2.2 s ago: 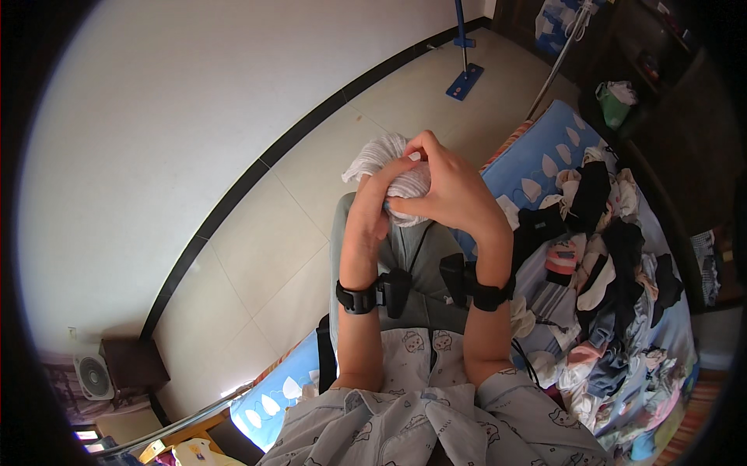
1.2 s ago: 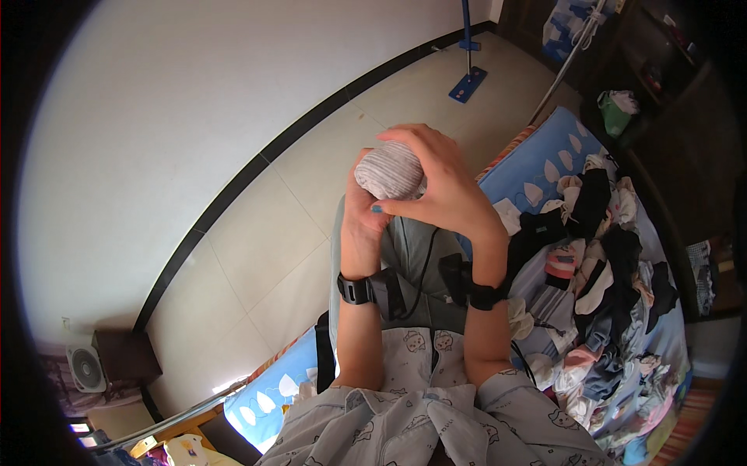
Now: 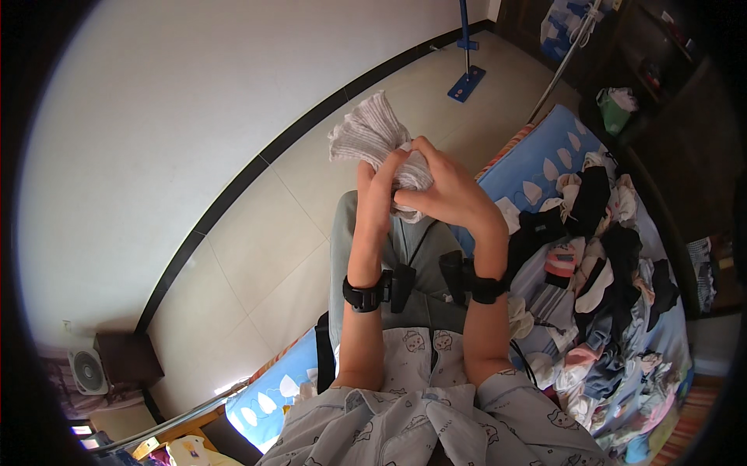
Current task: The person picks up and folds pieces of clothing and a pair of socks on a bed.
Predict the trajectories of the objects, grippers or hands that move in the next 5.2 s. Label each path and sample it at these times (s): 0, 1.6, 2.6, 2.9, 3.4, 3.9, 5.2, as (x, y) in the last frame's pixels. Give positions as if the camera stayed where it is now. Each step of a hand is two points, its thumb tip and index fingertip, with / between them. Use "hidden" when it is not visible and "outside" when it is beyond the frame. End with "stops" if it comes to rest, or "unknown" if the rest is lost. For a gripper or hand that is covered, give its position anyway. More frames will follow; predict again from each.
white ribbed socks with ruffled cuffs: (394, 157) (392, 161) (381, 141) (404, 152) (418, 151) (426, 140) (394, 167)
left hand: (397, 151)/(398, 150) (387, 153)/(389, 145) (406, 167)/(381, 130) (425, 179)/(409, 130) (437, 180)/(417, 124) (436, 181)/(411, 122) (372, 194)/(390, 135)
right hand: (399, 197)/(411, 155) (395, 197)/(400, 138) (464, 137)/(454, 119) (430, 144)/(427, 124) (444, 138)/(445, 125) (469, 128)/(468, 113) (428, 155)/(426, 130)

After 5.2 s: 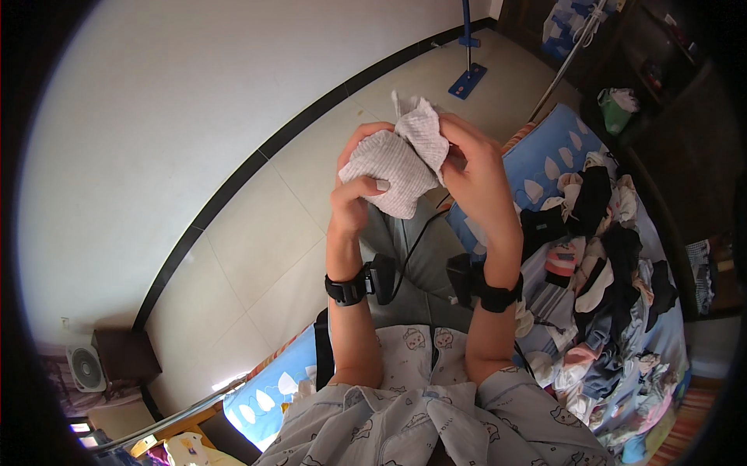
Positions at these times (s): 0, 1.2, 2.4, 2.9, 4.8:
white ribbed socks with ruffled cuffs: (397, 163) (387, 161) (408, 175) (411, 160) (452, 174)
left hand: (374, 190)/(393, 131) (342, 166)/(366, 119) (374, 180)/(403, 123) (382, 159)/(379, 124) (426, 178)/(414, 126)
right hand: (432, 152)/(430, 126) (443, 153)/(430, 136) (434, 197)/(428, 160) (448, 162)/(441, 145) (464, 177)/(459, 139)

